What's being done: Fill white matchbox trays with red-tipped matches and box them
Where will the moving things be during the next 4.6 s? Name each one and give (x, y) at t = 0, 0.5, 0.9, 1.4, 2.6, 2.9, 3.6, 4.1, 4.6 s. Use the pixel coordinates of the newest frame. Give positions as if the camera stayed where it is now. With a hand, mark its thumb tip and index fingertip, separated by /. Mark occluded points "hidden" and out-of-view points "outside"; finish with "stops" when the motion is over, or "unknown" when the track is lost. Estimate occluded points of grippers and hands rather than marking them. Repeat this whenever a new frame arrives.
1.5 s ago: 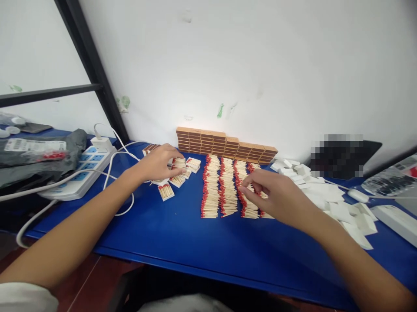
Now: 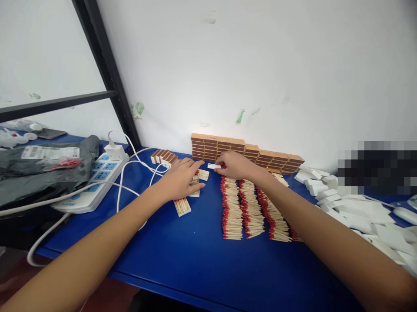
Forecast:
white matchbox tray: (214, 166) (213, 163) (211, 161) (211, 163) (210, 162) (211, 161) (334, 165) hidden hidden
right hand: (216, 169)/(221, 172) (216, 160)/(217, 158) (214, 163)/(214, 158) (215, 167)/(214, 161) (213, 168)/(213, 156) (213, 166)/(214, 155) (325, 165)/(341, 178) (324, 172)/(320, 168) (211, 176)/(209, 171)

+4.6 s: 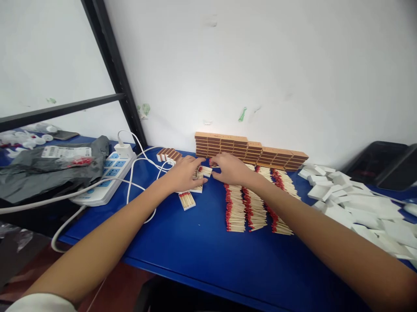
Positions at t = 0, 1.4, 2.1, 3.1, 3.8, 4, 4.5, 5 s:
white matchbox tray: (206, 172) (214, 166) (215, 172) (214, 170) (215, 163) (213, 165) (216, 164) (220, 157)
right hand: (214, 173)/(212, 168) (215, 173)/(219, 169) (218, 176)/(217, 171) (217, 175)/(217, 171) (216, 162)/(214, 159) (217, 162)/(215, 159) (217, 170)/(215, 163) (221, 162)/(221, 156)

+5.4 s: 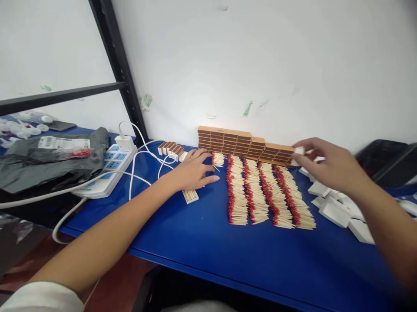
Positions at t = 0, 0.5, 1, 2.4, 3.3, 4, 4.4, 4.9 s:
white matchbox tray: hidden hidden (193, 167) (214, 173) (217, 176) (215, 175) (215, 174) (220, 168)
left hand: (219, 179)/(214, 172) (215, 170)/(212, 163) (197, 173)/(200, 164) (217, 184)/(215, 166) (216, 171)/(212, 170) (211, 179)/(213, 172) (211, 179)/(212, 173) (211, 173)/(211, 165)
right hand: (294, 157)/(293, 150) (336, 177)/(343, 176) (294, 168)/(294, 169) (216, 179)/(216, 174) (217, 172)/(219, 173) (224, 186)/(224, 189) (220, 170)/(221, 175) (219, 172)/(216, 170)

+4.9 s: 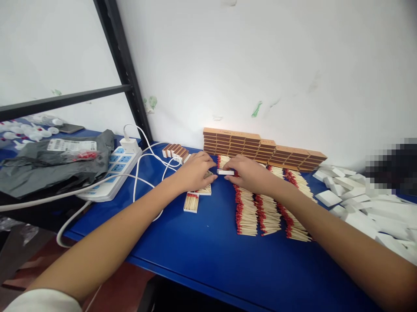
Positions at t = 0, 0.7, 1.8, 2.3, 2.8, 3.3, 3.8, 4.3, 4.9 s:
white matchbox tray: (225, 172) (223, 168) (288, 158) (389, 180) hidden hidden hidden hidden hidden
white matchbox tray: hidden hidden hidden (206, 174) (206, 174) (206, 175) (222, 181) (221, 177) (221, 174)
left hand: (217, 177)/(217, 169) (217, 176)/(216, 168) (227, 189)/(224, 176) (215, 180)/(209, 170) (215, 178)/(208, 171) (211, 179)/(208, 173) (227, 185)/(225, 176) (218, 169)/(218, 164) (211, 168)/(215, 164)
right hand: (225, 176)/(222, 174) (224, 168)/(224, 163) (285, 163)/(282, 151) (360, 186)/(382, 184) (395, 178)/outside (381, 170)/(386, 171) (266, 172)/(263, 174) (221, 183)/(220, 180) (226, 170)/(224, 170)

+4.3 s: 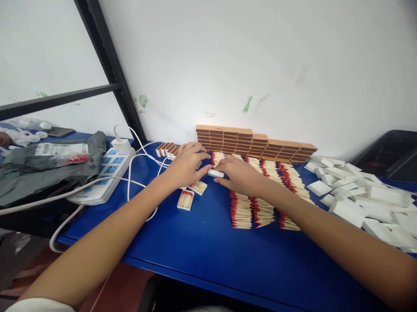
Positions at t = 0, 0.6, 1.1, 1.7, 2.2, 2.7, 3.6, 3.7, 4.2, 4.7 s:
white matchbox tray: (216, 173) (216, 171) (218, 167) (251, 148) (342, 172) hidden hidden hidden hidden hidden
white matchbox tray: (199, 187) (199, 187) (199, 187) (199, 187) (201, 187) (216, 185) stops
left hand: (212, 166)/(212, 161) (206, 166)/(210, 161) (212, 175)/(215, 159) (215, 173)/(215, 156) (202, 188)/(202, 175) (214, 190)/(212, 182) stops
right hand: (216, 179)/(215, 176) (220, 167)/(218, 166) (217, 173)/(216, 167) (248, 153)/(249, 146) (335, 173)/(343, 170) (274, 167)/(274, 168) (218, 189)/(214, 185) (216, 187)/(214, 185) (216, 187)/(215, 186) (219, 182)/(219, 185)

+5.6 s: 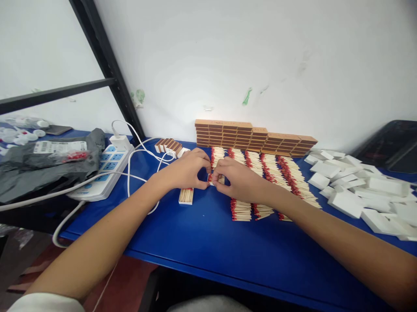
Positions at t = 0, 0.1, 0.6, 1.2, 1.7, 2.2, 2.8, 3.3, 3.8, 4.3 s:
white matchbox tray: (215, 179) (215, 180) (215, 179) (216, 178) (217, 169) (217, 167) (218, 163) (301, 144) hidden hidden
white matchbox tray: (186, 196) (186, 196) (186, 196) (186, 196) (186, 196) (186, 196) (186, 196) (186, 196) (185, 194) (197, 189)
left hand: (208, 184)/(209, 177) (208, 185)/(209, 178) (208, 186)/(209, 178) (209, 182)/(210, 176) (211, 169)/(208, 169) (211, 163)/(211, 159) (214, 173)/(219, 150) (211, 169)/(211, 157) (177, 196)/(196, 187) (200, 190)/(205, 188)
right hand: (216, 182)/(214, 185) (216, 181)/(216, 185) (215, 181)/(216, 184) (217, 184)/(216, 177) (220, 169)/(218, 169) (220, 169)/(217, 165) (220, 168)/(218, 161) (296, 148)/(298, 144) unknown

